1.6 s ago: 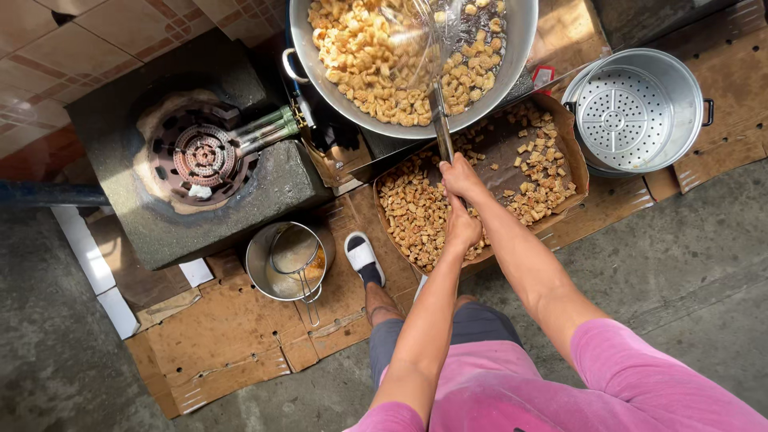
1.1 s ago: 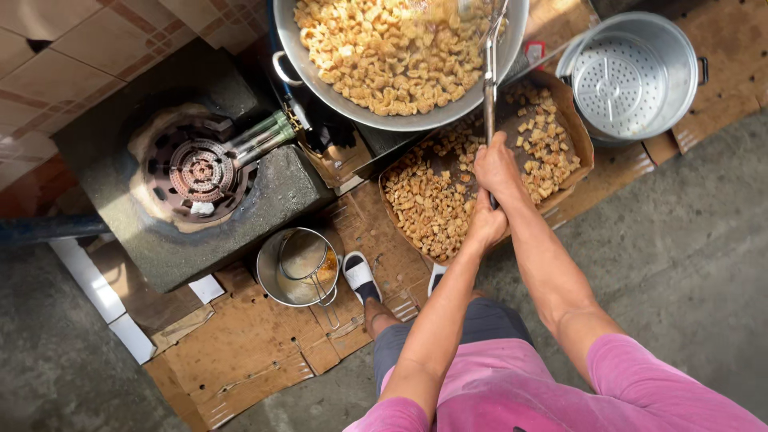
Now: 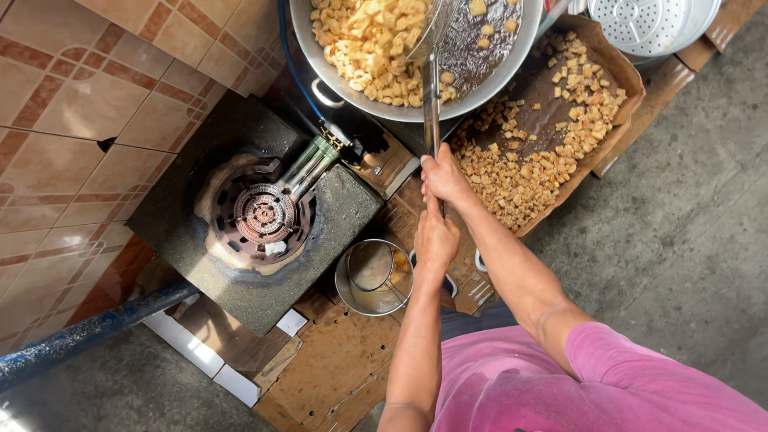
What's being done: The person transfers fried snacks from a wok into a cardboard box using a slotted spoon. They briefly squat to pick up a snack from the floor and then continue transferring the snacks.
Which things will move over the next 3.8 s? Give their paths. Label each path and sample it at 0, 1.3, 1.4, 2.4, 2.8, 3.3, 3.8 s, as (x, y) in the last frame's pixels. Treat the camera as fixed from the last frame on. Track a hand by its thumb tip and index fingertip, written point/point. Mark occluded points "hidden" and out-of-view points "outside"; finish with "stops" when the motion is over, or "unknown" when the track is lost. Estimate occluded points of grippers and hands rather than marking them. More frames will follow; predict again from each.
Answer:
long-handled wire skimmer: (430, 78) outside (502, 1) (489, 3) outside outside outside
left hand: (447, 219)/(424, 186) (493, 141)/(460, 112) (499, 143)/(465, 116) (500, 103)/(459, 84) (523, 78)/(482, 59) (564, 73)/(518, 62) (571, 78)/(523, 60)
right hand: (426, 156)/(432, 158) (550, 35)/(554, 20) (547, 48)/(555, 38) (548, 35)/(553, 31) outside outside outside

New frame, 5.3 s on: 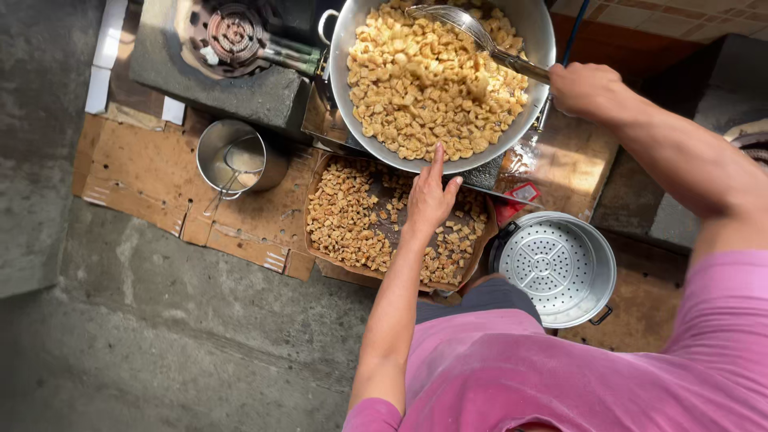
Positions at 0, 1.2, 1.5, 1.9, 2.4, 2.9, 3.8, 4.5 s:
long-handled wire skimmer: (498, 55) outside outside (528, 32) (511, 81) (539, 65) (455, 119) (451, 129)
left hand: (459, 178)/(436, 140) (480, 149)/(475, 150) (482, 153)/(476, 155) (481, 152)/(475, 154) (488, 164)/(482, 167) (577, 196)/(552, 169) (446, 231)/(425, 190) (445, 227)/(433, 203)
right hand: (558, 86)/(561, 80) outside outside (622, 35)/(624, 28) (569, 114)/(574, 111) (562, 142)/(567, 120) (435, 187)/(451, 170) (432, 188)/(441, 190)

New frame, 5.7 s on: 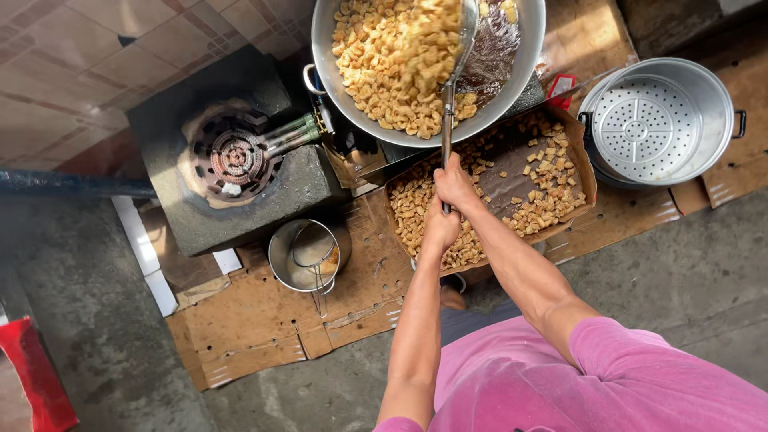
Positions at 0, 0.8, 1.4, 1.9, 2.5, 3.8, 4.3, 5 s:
long-handled wire skimmer: (449, 91) (453, 103) (504, 85) (428, 118) (383, 84) (404, 138) (368, 91) (421, 115)
left hand: (454, 211)/(449, 188) (467, 209)/(452, 187) (501, 220)/(498, 198) (383, 206)/(386, 182) (351, 209)/(348, 177) (349, 214)/(353, 194) (311, 196)/(323, 176) (400, 224)/(398, 202)
right hand: (439, 167)/(449, 157) (448, 168)/(456, 168) (486, 176)/(509, 152) (391, 171)/(405, 168) (354, 162)/(364, 161) (364, 182)/(378, 185) (327, 155)/(350, 151) (396, 181)/(406, 182)

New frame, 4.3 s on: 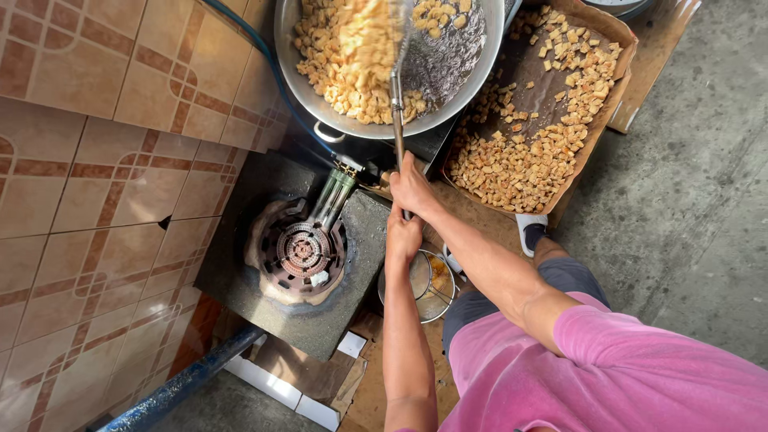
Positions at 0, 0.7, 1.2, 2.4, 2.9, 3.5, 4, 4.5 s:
long-handled wire skimmer: (396, 91) (441, 82) (481, 51) (536, 55) (532, 56) (537, 37) (508, 21) (458, 0)
left hand: (419, 212)/(412, 190) (498, 183)/(476, 168) (572, 164)/(531, 144) (556, 159)/(522, 142) (563, 153)/(528, 131) (560, 143)/(524, 120) (531, 129)/(498, 100) (457, 134)/(423, 108)
right hand: (397, 172)/(410, 157) (463, 152)/(469, 148) (520, 130)/(519, 110) (623, 96)/(614, 72) (623, 95)/(616, 73) (616, 86)/(606, 60) (569, 71)/(564, 54) (509, 39)/(508, 25)

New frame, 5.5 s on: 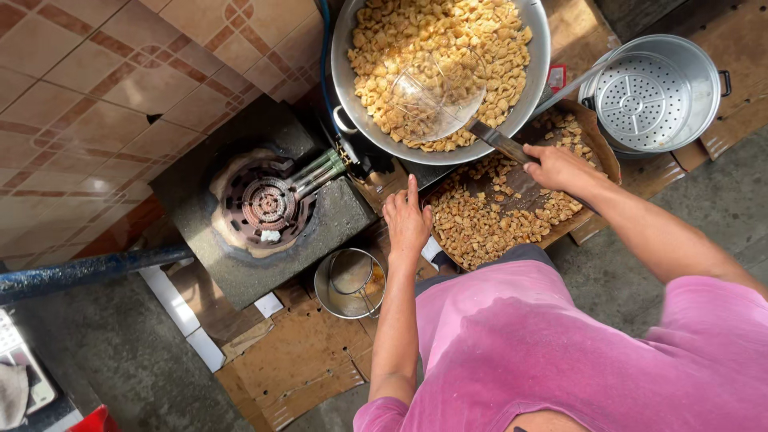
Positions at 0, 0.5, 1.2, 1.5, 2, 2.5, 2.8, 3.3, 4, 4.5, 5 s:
long-handled wire skimmer: (474, 126) (501, 131) (550, 112) (552, 101) (513, 57) (454, 80) (460, 90) (475, 119) (526, 112) (559, 87) (505, 60)
left hand: (428, 208)/(409, 175) (461, 208)/(440, 178) (510, 199)/(493, 168) (515, 187)/(503, 151) (476, 183)/(466, 147) (440, 172)/(429, 138) (437, 183)/(423, 148) (457, 185)/(443, 152) (507, 192)/(489, 161) (521, 188)/(505, 155) (489, 164)/(481, 128)
right hand: (513, 161)/(512, 139) (558, 165)/(552, 146) (604, 151)/(601, 130) (588, 144)/(590, 128) (537, 109)/(540, 99) (489, 118)/(490, 107) (502, 133)/(501, 119) (525, 150)/(518, 132) (590, 137)/(577, 118) (604, 130)/(601, 111) (539, 102)/(540, 90)

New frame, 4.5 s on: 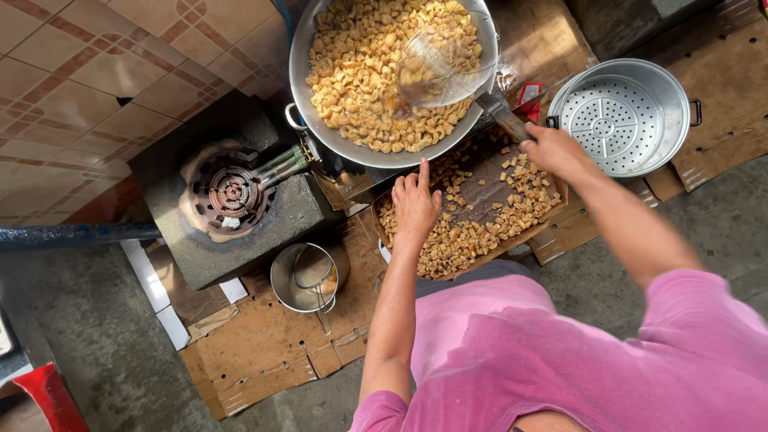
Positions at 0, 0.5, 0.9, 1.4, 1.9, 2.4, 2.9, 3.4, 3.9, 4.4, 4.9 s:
long-handled wire skimmer: (484, 100) (439, 70) (393, 73) (379, 96) (394, 110) (431, 131) (437, 87) (492, 61) (436, 108) (407, 118) (444, 88)
left hand: (437, 194)/(422, 161) (408, 169)/(399, 132) (374, 168)/(363, 133) (360, 182)/(348, 147) (394, 195)/(382, 162) (485, 208)/(456, 187) (545, 182)/(506, 158) (544, 165)/(532, 148) (468, 210)/(438, 184) (469, 219)/(428, 197) (545, 155)/(514, 150)
right hand: (522, 145)/(525, 126) (468, 113)/(474, 102) (425, 113)/(431, 103) (408, 135)/(411, 129) (433, 147)/(436, 136) (461, 168)/(464, 165) (495, 147)/(498, 133) (511, 126)/(517, 113) (445, 172)/(455, 166) (431, 177)/(436, 178) (485, 142)/(494, 137)

